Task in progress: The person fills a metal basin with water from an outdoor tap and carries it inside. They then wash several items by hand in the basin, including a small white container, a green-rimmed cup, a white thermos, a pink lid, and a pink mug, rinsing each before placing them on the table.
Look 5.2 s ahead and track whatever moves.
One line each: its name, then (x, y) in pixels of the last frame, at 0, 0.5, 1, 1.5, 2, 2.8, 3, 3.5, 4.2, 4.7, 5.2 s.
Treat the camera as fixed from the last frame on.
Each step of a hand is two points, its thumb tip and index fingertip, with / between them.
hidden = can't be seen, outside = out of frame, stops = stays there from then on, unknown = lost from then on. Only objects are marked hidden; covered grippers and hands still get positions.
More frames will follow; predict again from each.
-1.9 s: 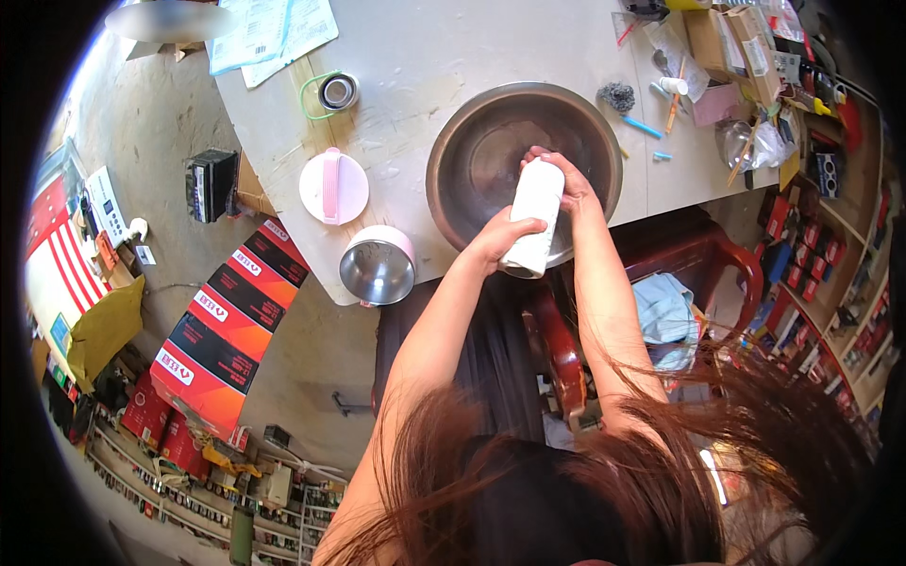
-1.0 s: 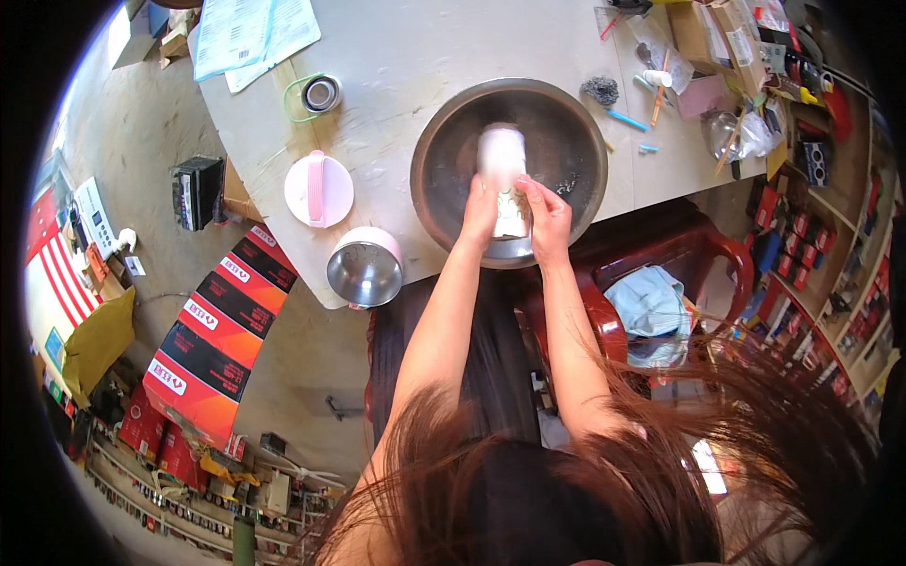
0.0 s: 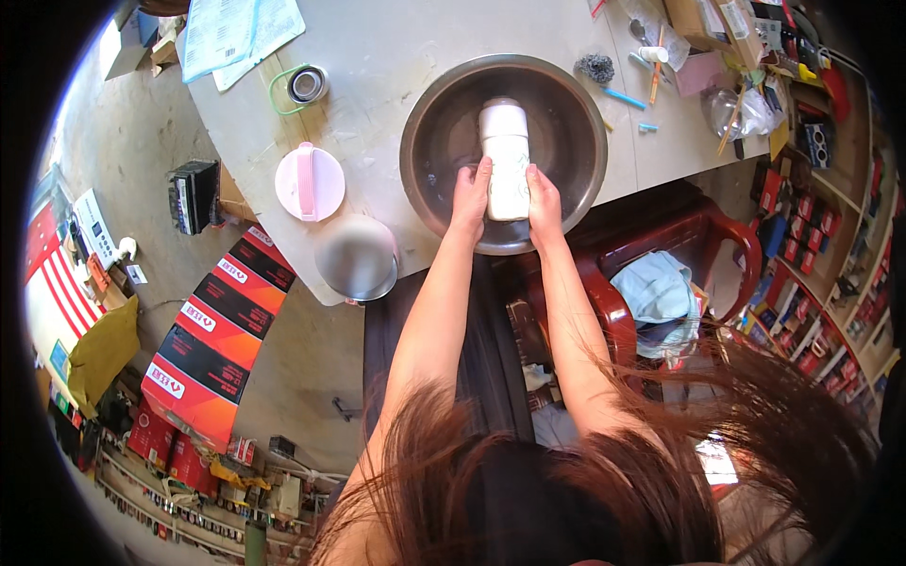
white thermos bottle: (505, 158) (504, 152) (500, 154) (516, 164) (521, 166) (491, 159) (495, 162) (492, 157) (545, 151) (545, 187) (531, 201)
left hand: (484, 158)/(492, 165) (494, 152)/(497, 153) (504, 159)/(495, 159) (531, 191)/(514, 164) (525, 184)/(500, 167) (483, 147)/(483, 153) (481, 145)/(481, 151) (485, 143)/(485, 148) (534, 172)/(519, 137) (504, 151)/(519, 172) (481, 163)/(489, 160)
right hand: (527, 170)/(518, 164) (550, 142)/(533, 135) (559, 149)/(546, 145) (528, 120)/(506, 122) (554, 122)/(520, 126) (531, 144)/(516, 139) (545, 160)/(534, 153) (539, 175)/(521, 174) (533, 152)/(571, 124) (533, 207)/(574, 157) (516, 214)/(550, 171)

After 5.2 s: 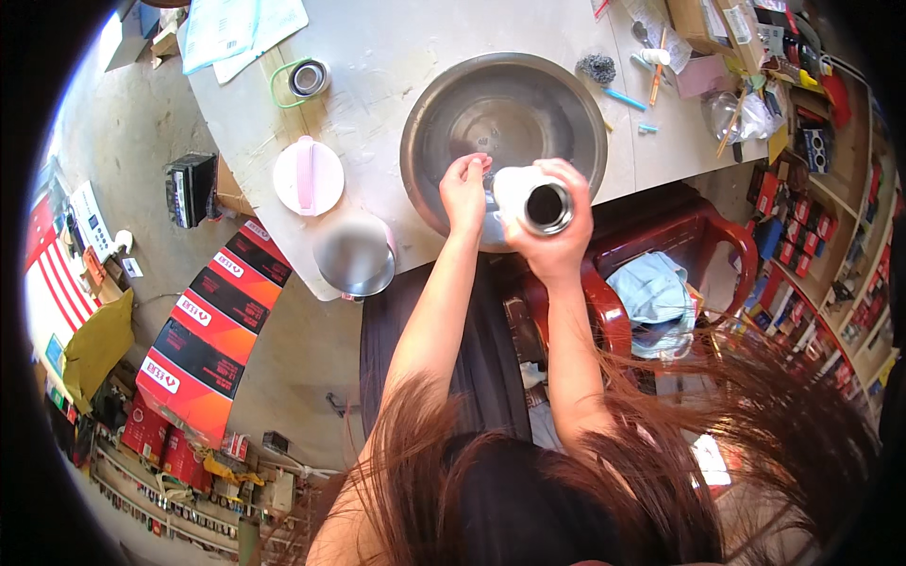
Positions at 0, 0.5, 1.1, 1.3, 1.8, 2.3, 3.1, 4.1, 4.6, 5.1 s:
white thermos bottle: (529, 198) (535, 182) (527, 197) (531, 195) (527, 187) (510, 155) (561, 181) (496, 202) (503, 196) (515, 204)
left hand: (479, 160)/(487, 157) (464, 164)/(478, 160) (510, 189)/(526, 194) (515, 186)/(536, 194) (531, 196)/(529, 191) (489, 187)/(492, 182) (473, 201)/(482, 198) (494, 224)/(469, 175) (533, 252)/(471, 161) (499, 238)/(486, 162)
right hand: (514, 212)/(550, 168) (529, 180)/(561, 141) (531, 128)/(516, 143) (528, 120)/(510, 149) (509, 139)/(507, 156) (485, 151)/(514, 122) (540, 200)/(580, 169) (538, 173)/(501, 177) (552, 179)/(506, 180) (561, 179)/(512, 178)

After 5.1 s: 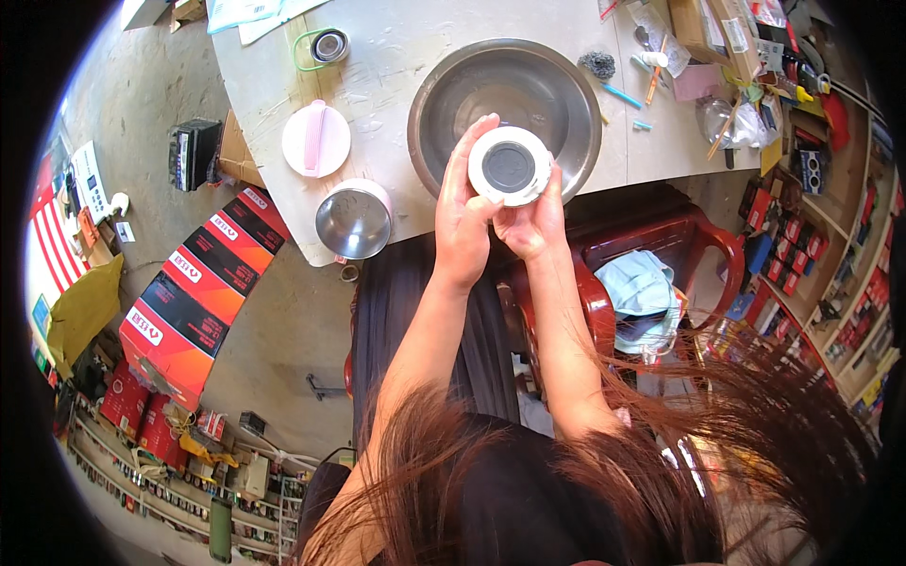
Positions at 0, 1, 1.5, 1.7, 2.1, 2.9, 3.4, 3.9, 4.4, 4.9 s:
white thermos bottle: (510, 168) (504, 179) (498, 131) (504, 122) (527, 167) (535, 199) (537, 207) (527, 171) outside outside
left hand: (495, 187)/(487, 123) (452, 186)/(467, 187) (440, 191)/(454, 190) (438, 191)/(452, 190) (454, 204)/(466, 204) (548, 229)/(526, 181) (547, 210)/(551, 207) (534, 215)/(500, 148) (345, 202)/(334, 192) (332, 153)/(306, 147)
right hand: (555, 154)/(508, 151) (496, 147)/(499, 153) (478, 120)/(516, 97) (488, 129)/(527, 95) (512, 188)/(559, 148) (535, 162)/(537, 164) (538, 148)/(532, 177) (527, 141)/(531, 116) outside outside

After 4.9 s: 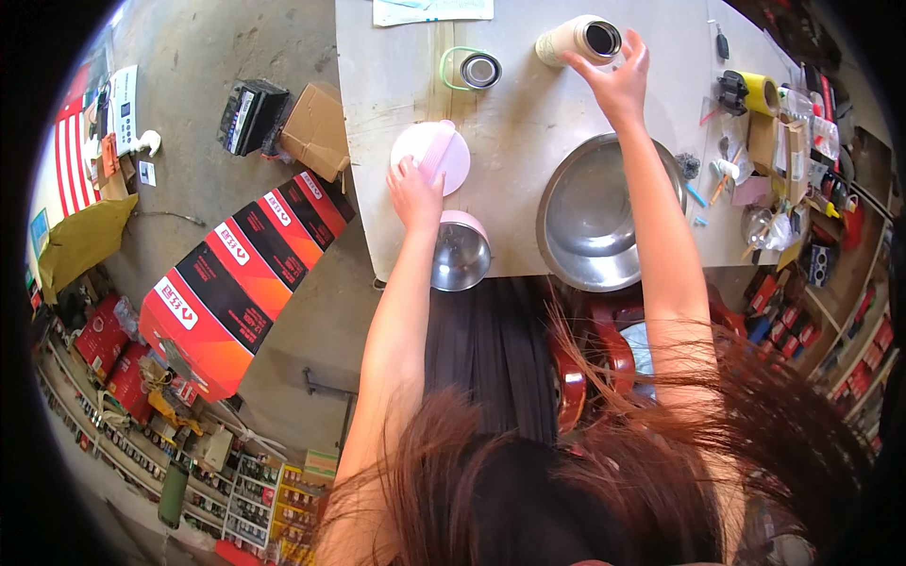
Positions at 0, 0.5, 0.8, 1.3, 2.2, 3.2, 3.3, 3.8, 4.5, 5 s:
round pink lid: (429, 158) (566, 209) (622, 213) (605, 193) (594, 216) (601, 212) (605, 209) (590, 207) (602, 204) (606, 209)
left hand: (436, 175)/(411, 159) (562, 231)/(541, 219) (597, 231)/(590, 202) (570, 202)/(558, 187) (591, 199)/(567, 191) (583, 183)/(580, 182) (583, 188)/(579, 185) (565, 196)/(570, 200) (576, 196)/(564, 179) (576, 196)/(569, 177)
right hand: (569, 53)/(628, 37) (595, 227)/(605, 210) (629, 217)/(637, 210) (614, 195)/(627, 199) (618, 203)/(613, 212) (626, 206)/(616, 216) (625, 206)/(616, 216) (622, 194)/(616, 201) (614, 198)/(628, 210) (633, 224)/(623, 218)

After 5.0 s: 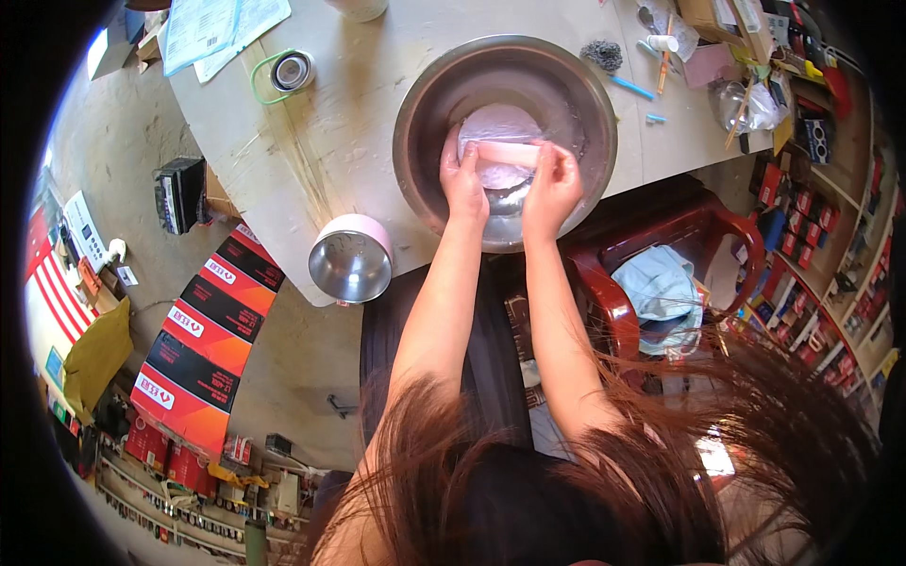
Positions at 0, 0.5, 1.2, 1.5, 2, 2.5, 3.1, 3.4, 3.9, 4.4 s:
round pink lid: (501, 146) (508, 141) (497, 133) (513, 129) (544, 167) (506, 132) (504, 126) (540, 120) (551, 156) (567, 189)
left hand: (474, 144)/(462, 125) (466, 140)/(466, 131) (467, 139)/(468, 130) (472, 151)/(475, 147) (530, 219)/(533, 201) (470, 201)/(463, 179) (465, 200)/(461, 189) (468, 205)/(464, 192) (509, 162)/(496, 138) (514, 182)/(499, 145)
right hand: (546, 151)/(535, 147) (505, 147)/(559, 133) (542, 120)/(545, 119) (493, 127)/(550, 108) (611, 158)/(559, 134) (520, 141)/(523, 134) (517, 133)/(520, 127) (550, 136)/(555, 128) (571, 188)/(553, 168) (605, 185)/(600, 166)

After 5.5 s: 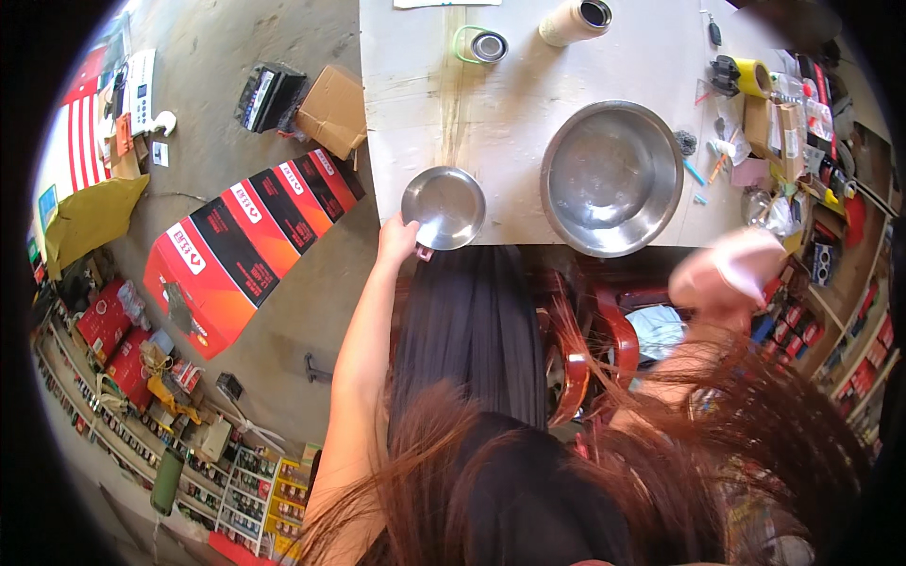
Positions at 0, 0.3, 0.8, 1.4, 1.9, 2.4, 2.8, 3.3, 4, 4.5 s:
round pink lid: (729, 269) (689, 203) (510, 147) (470, 151) stops
pink mug with steel interior: (443, 208) (450, 210) (447, 249) (526, 198) (611, 170) (608, 159) (610, 162) (614, 167) (604, 161) (610, 176)
left hand: (410, 225)/(412, 216) (416, 231)/(419, 222) (422, 271)/(427, 252) (495, 227)/(481, 184) (584, 173)/(594, 139) (582, 159)/(559, 144) (585, 179)/(578, 150) (589, 188)/(585, 143) (586, 186)/(575, 141) (586, 185)/(576, 172)
right hand: (728, 272)/(725, 251) (713, 222)/(710, 210) (532, 156)/(535, 145) (520, 210)/(518, 192) (633, 187)/(624, 178) (604, 181)/(597, 181) (608, 170)/(619, 180) (608, 176)/(616, 178) (590, 172)/(601, 177) (632, 197)/(642, 187)

